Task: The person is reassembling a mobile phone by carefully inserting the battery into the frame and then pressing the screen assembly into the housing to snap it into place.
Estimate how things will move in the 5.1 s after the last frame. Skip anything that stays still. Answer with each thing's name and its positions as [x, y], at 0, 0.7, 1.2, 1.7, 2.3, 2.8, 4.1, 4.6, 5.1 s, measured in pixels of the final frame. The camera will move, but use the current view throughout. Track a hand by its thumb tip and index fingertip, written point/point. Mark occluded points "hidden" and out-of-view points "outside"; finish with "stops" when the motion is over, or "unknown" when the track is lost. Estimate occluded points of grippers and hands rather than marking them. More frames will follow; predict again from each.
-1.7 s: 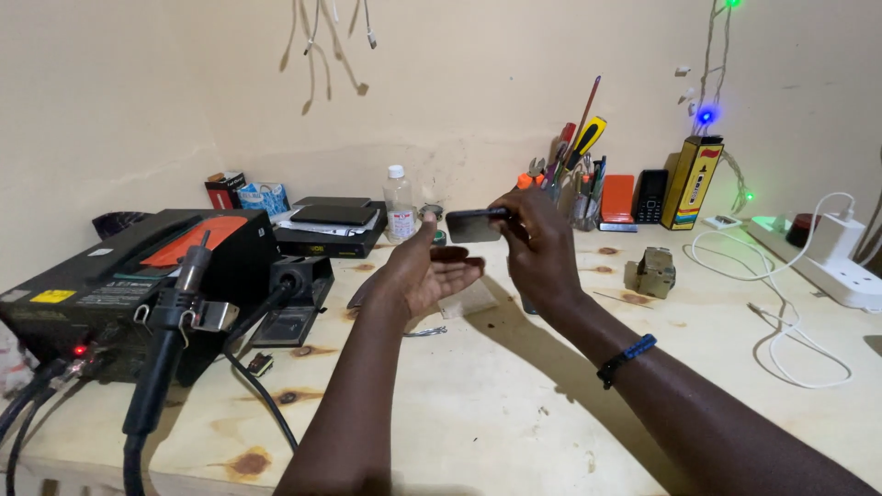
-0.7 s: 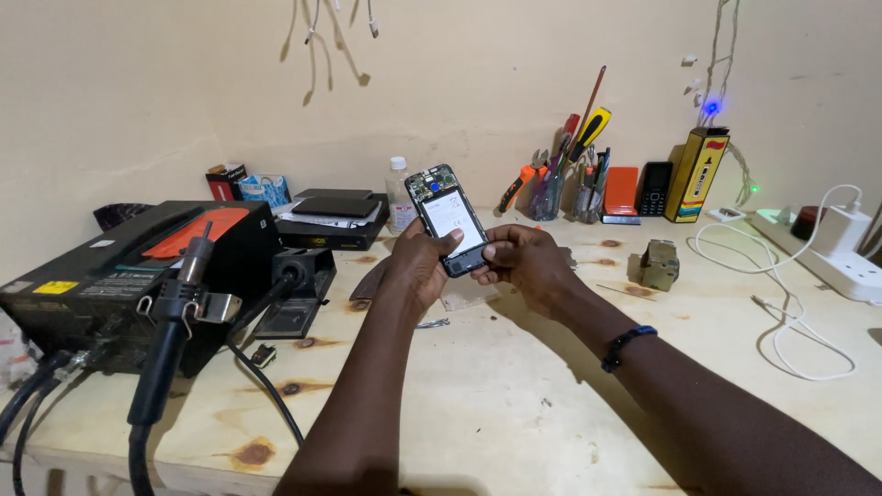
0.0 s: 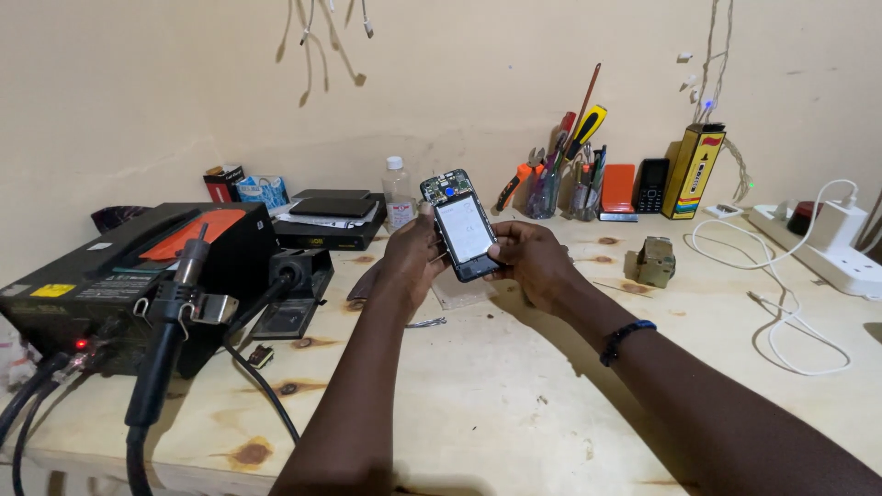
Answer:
opened smartphone with exposed battery: [462, 225] [474, 272] [466, 236] [463, 237] [465, 236] [453, 233] [450, 242] [432, 239] [429, 238]
small black plastic phone cover strip: [477, 267] [500, 298] [487, 281] [483, 283] [485, 281] [477, 277] [468, 277] [459, 278] [458, 272]
translucent plastic sheet: [463, 289] [473, 305] stops
left hand: [428, 204]/[443, 210] [416, 254]/[414, 260] [451, 222]/[451, 219] [453, 230]/[449, 218] [453, 229]/[449, 214] [440, 225]/[433, 214] [451, 215]/[461, 226] [454, 228]/[447, 238] [453, 228]/[430, 232]
right hand: [489, 248]/[483, 233] [507, 272]/[499, 268] [497, 259]/[490, 243] [502, 269]/[483, 247] [509, 271]/[488, 248] [602, 221]/[591, 202] [493, 266]/[489, 253] [466, 267]/[462, 271] [468, 267]/[467, 270]

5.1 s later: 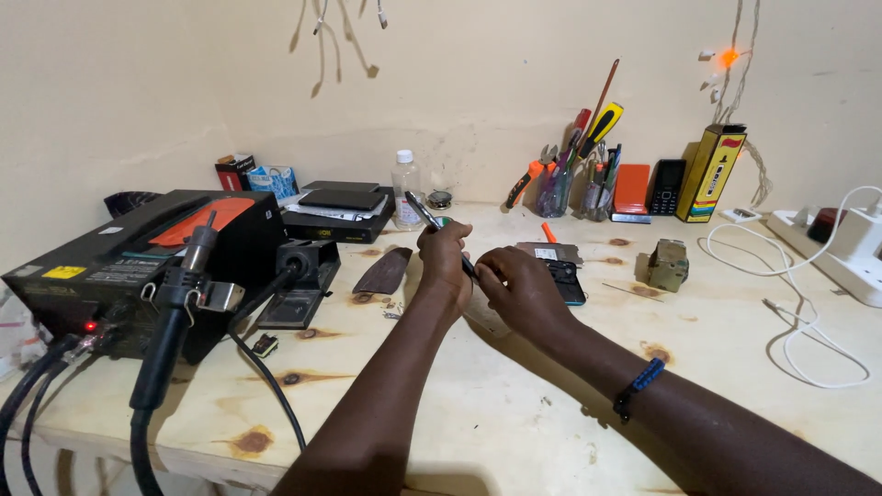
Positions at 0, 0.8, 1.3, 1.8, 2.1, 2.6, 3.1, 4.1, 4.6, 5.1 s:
opened smartphone with exposed battery: [441, 234] [441, 231] [433, 245] [433, 244] [434, 244] [451, 244] [458, 236] [487, 250] stops
small black plastic phone cover strip: [470, 270] [476, 269] [467, 275] [468, 271] [467, 271] [504, 257] [539, 321] stops
left hand: [466, 225]/[442, 228] [476, 230]/[442, 234] [457, 231]/[434, 238] [456, 231]/[436, 237] [458, 234]/[444, 238] [462, 231]/[460, 226] [466, 233]/[488, 204] [492, 267]/[533, 229] stops
right hand: [480, 265]/[479, 268] [490, 271]/[489, 273] [479, 277]/[470, 270] [476, 281]/[469, 270] [476, 282]/[470, 269] [519, 241]/[517, 234] [518, 265]/[513, 268] [519, 251]/[507, 254] stops

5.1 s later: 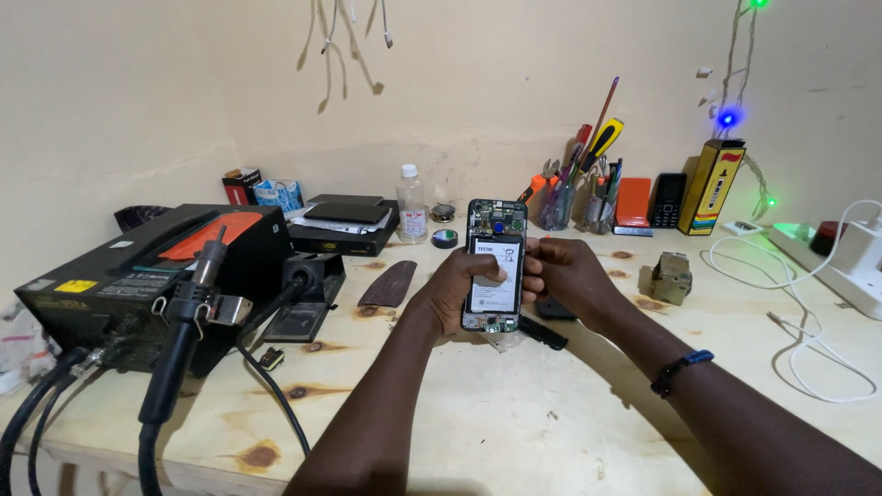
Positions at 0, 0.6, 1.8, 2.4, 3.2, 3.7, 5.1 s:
left hand: [501, 281]/[536, 246] [500, 282]/[534, 250] [499, 285]/[531, 253] [510, 293]/[529, 273] [516, 287]/[532, 274] [515, 288]/[533, 275] [512, 290]/[529, 280]
right hand: [524, 267]/[514, 270] [529, 262]/[516, 262] [540, 247]/[521, 245] [530, 251]/[524, 249] stops

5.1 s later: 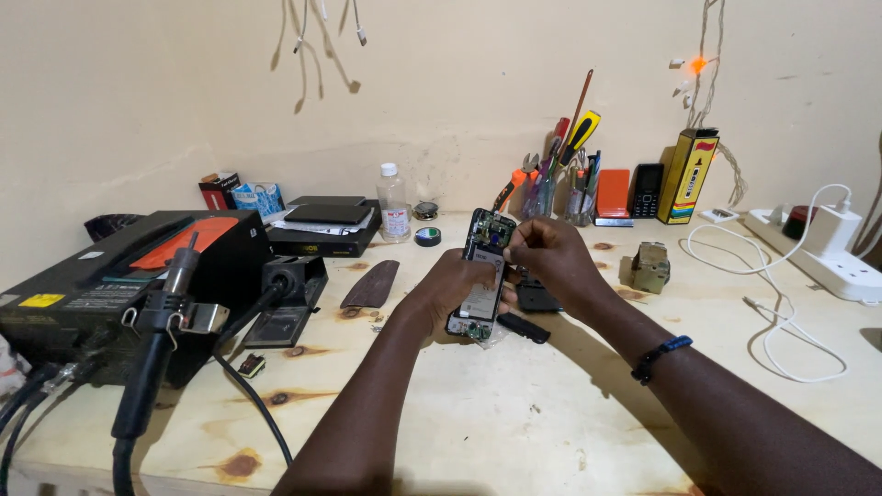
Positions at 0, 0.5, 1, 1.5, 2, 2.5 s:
left hand: [493, 287]/[510, 275] [498, 286]/[513, 274] [502, 283]/[516, 278] [506, 285]/[521, 278] [495, 276]/[519, 255] [496, 281]/[521, 257]
right hand: [508, 252]/[504, 249] [496, 244]/[490, 240] [497, 244]/[491, 241] [502, 250]/[498, 245] [526, 222]/[522, 215] [519, 225]/[515, 215]

